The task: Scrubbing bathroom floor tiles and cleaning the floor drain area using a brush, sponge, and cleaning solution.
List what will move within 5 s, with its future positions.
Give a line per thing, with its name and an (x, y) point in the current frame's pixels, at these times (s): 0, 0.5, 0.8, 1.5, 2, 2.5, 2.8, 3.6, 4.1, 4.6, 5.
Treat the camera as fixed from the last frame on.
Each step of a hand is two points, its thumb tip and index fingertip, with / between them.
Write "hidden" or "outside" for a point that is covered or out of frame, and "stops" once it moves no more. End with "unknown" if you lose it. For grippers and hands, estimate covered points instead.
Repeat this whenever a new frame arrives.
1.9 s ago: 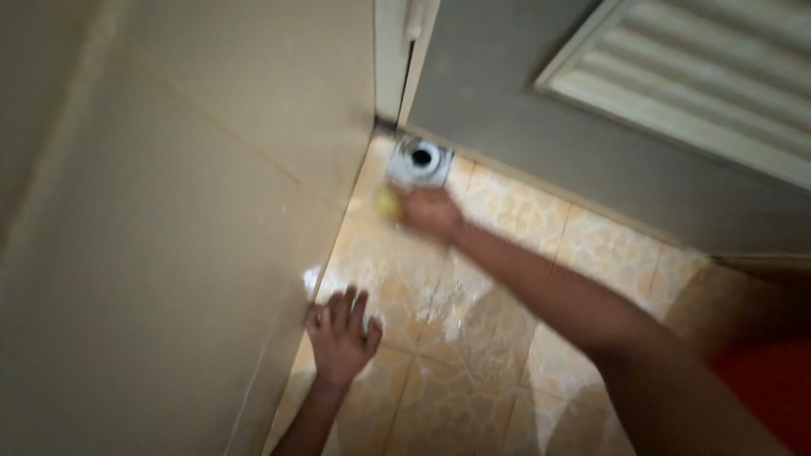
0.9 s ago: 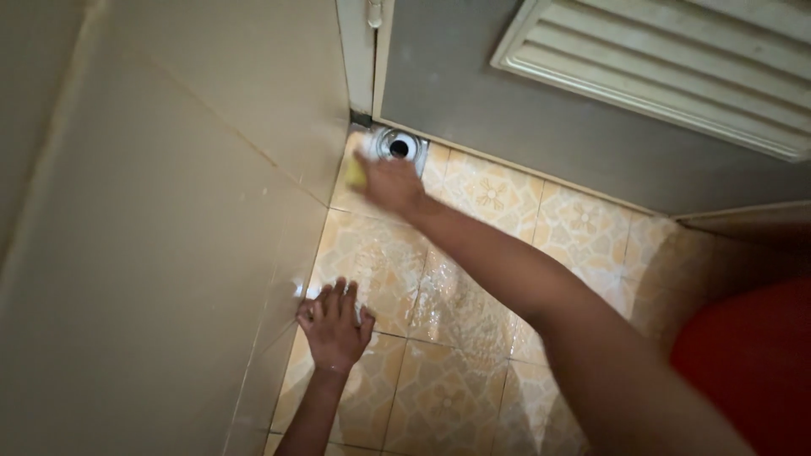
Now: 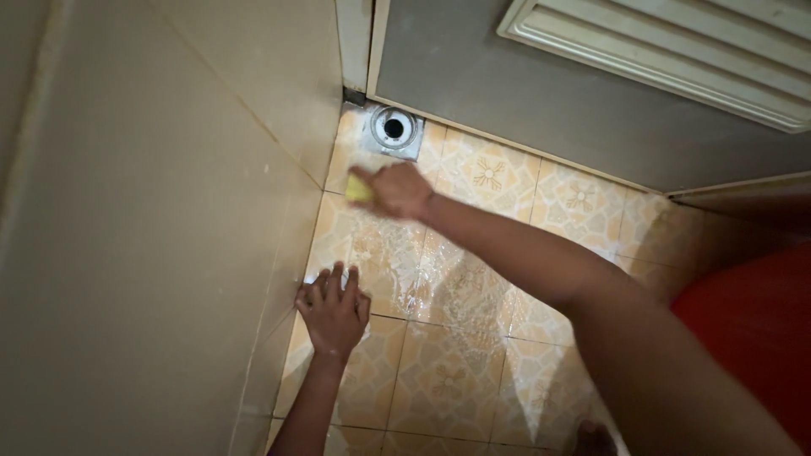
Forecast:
yellow scrub brush: (361, 189) (375, 196) (394, 194) (428, 200) (450, 180) (472, 238) (440, 192) (442, 200) (424, 197) (379, 222) (400, 265)
right hand: (351, 191)/(355, 155) (367, 198)/(377, 156) (386, 194)/(394, 155) (423, 203)/(437, 175) (438, 195)/(457, 171) (450, 211)/(460, 232) (426, 158)/(438, 192) (413, 204)/(438, 220) (393, 197)/(420, 216) (350, 199)/(379, 226) (374, 228)/(393, 255)

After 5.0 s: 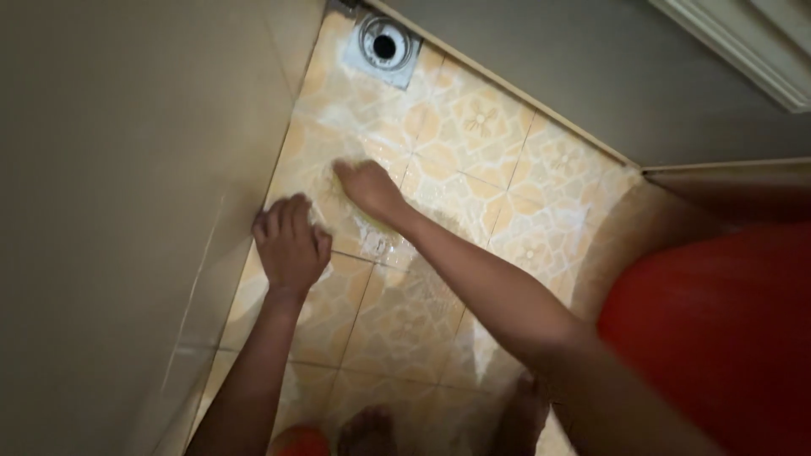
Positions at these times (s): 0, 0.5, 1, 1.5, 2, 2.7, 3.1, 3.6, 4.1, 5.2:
yellow scrub brush: (361, 205) (371, 247) (351, 199) (359, 211) (321, 191) (335, 227) (300, 201) (363, 215) (405, 209) (323, 141)
left hand: (318, 228)/(306, 200) (312, 227)/(310, 209) (301, 249)/(301, 235) (291, 258)/(291, 239) (287, 260)/(289, 239) (284, 268)/(280, 237) (278, 267)/(271, 246) (286, 270)/(276, 248) (288, 272)/(281, 251) (300, 276)/(295, 253)
right hand: (336, 160)/(354, 194) (353, 201)/(362, 237) (337, 144)/(341, 179) (325, 187)/(352, 216) (301, 198)/(323, 212) (317, 237)/(336, 242) (284, 213)/(306, 210) (344, 234)/(359, 227) (389, 232)/(395, 225) (312, 161)/(332, 150)

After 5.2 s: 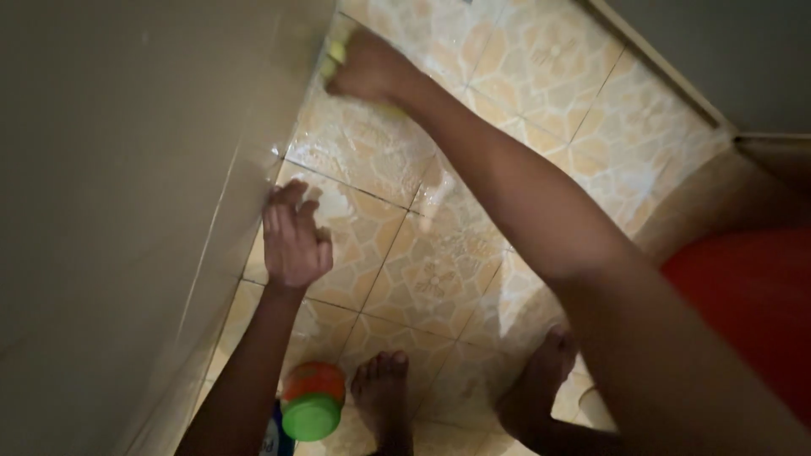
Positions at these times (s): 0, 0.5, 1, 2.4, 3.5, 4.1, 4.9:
yellow scrub brush: (355, 76) (391, 92) (520, 126) (499, 213) (312, 158) (410, 177) (352, 229)
left hand: (314, 232)/(311, 205) (319, 232)/(314, 202) (321, 234)/(319, 204) (326, 224)/(328, 191) (322, 262)/(318, 231) (286, 295)/(276, 268) (314, 313)/(288, 284)
right hand: (340, 99)/(364, 89) (366, 95)/(385, 93) (490, 135)/(496, 120) (481, 230)/(481, 220) (306, 186)/(324, 175) (378, 161)/(405, 174) (313, 259)/(353, 268)

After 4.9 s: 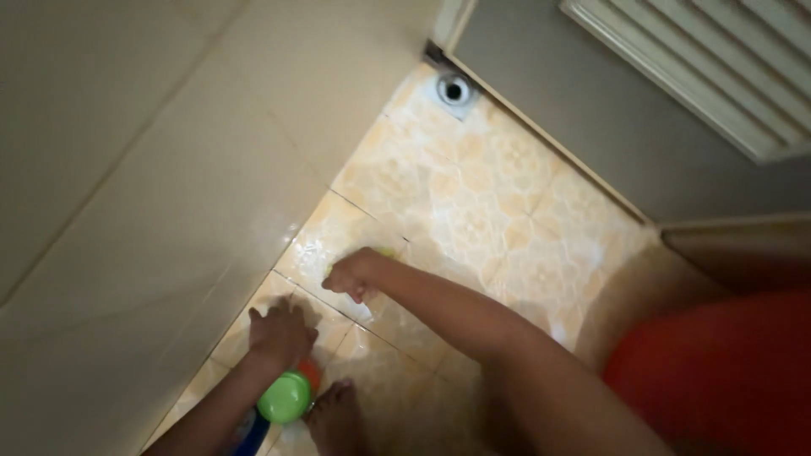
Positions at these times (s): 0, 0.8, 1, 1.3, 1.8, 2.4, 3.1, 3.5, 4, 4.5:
yellow scrub brush: (361, 262) (385, 179) (316, 253) (387, 147) (366, 191) (345, 174) (348, 188) (345, 183) (353, 186) (353, 186)
blue cleaner bottle: (250, 433) (250, 433) (250, 433) (250, 433) (250, 433) (250, 433) (250, 433) (250, 433) (256, 442) (208, 455)
left hand: (314, 331)/(296, 304) (307, 358)/(295, 344) (334, 337)/(307, 313) (348, 322)/(314, 302) (355, 317)/(321, 305) (325, 305)/(323, 309) (353, 326)/(336, 312) (299, 308)/(292, 295) outside outside
right hand: (324, 282)/(355, 296) (337, 214)/(344, 206) (299, 292)/(298, 284) (339, 176)/(343, 173) (336, 227)/(336, 221) (315, 226)/(314, 216) (307, 228)/(304, 208) (295, 256)/(288, 227) outside outside

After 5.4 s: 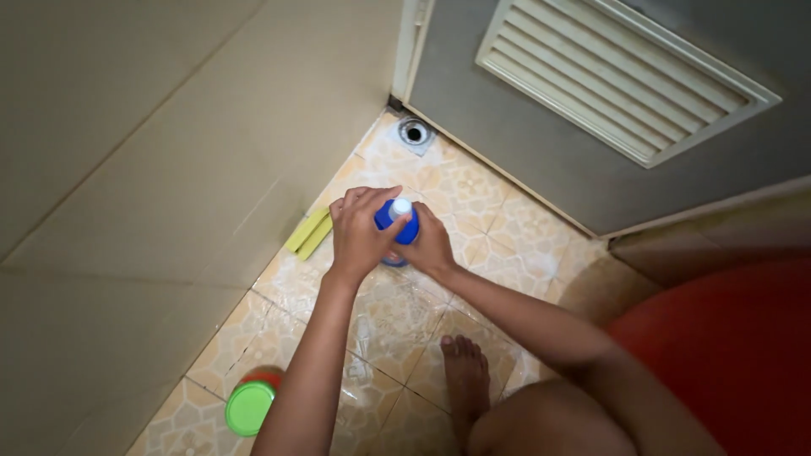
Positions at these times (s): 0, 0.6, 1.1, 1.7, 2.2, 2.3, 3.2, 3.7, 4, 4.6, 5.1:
blue cleaner bottle: (397, 227) (377, 238) (345, 220) (335, 227) (363, 243) (373, 235) (452, 206) (468, 196) stops
translucent white bottle cap: (400, 208) (374, 222) (349, 204) (323, 212) (353, 211) (353, 194) (400, 188) (412, 180) (413, 176) (413, 178) (413, 184)
left hand: (408, 219)/(398, 188) (373, 238)/(379, 206) (374, 215)/(355, 198) (336, 221)/(319, 202) (365, 222)/(352, 208) (365, 206)/(347, 195) (401, 205)/(390, 169) (412, 199)/(407, 172) (414, 195)/(410, 168) (414, 196)/(409, 170) (413, 200)/(408, 175)
right hand: (386, 240)/(405, 210) (396, 238)/(371, 199) (340, 277)/(348, 256) (307, 279)/(315, 246) (356, 260)/(365, 233) (367, 257)/(374, 235) (438, 229)/(456, 207) (446, 214)/(468, 200) stops

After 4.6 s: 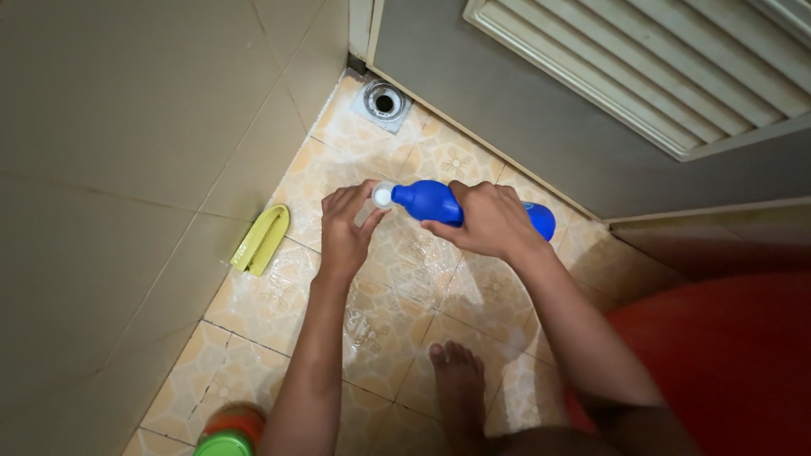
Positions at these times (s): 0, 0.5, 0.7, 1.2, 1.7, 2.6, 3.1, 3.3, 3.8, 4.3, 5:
blue cleaner bottle: (456, 206) (458, 210) (461, 209) (454, 206) (457, 198) (487, 178) (489, 181) (488, 180) (491, 179) (456, 154) (450, 154)
translucent white bottle cap: (383, 195) (385, 199) (386, 199) (383, 197) (376, 182) (371, 78) (353, 88) (369, 75) (381, 80) (374, 122) (387, 131)
left hand: (388, 211)/(378, 183) (387, 214)/(377, 186) (389, 215)/(377, 185) (389, 214)/(377, 183) (385, 198)/(371, 172) (375, 93)/(364, 69) (362, 99)/(345, 80) (366, 89)/(360, 62) (373, 96)/(379, 71) (375, 134)/(369, 108) (387, 144)/(381, 118)
right hand: (427, 229)/(457, 210) (428, 231)/(455, 209) (429, 232)/(456, 211) (428, 232)/(454, 211) (444, 218)/(457, 194) (476, 197)/(486, 186) (479, 199)/(489, 192) (479, 200)/(490, 194) (480, 200)/(492, 193) (440, 169)/(456, 157) (419, 163)/(449, 157)

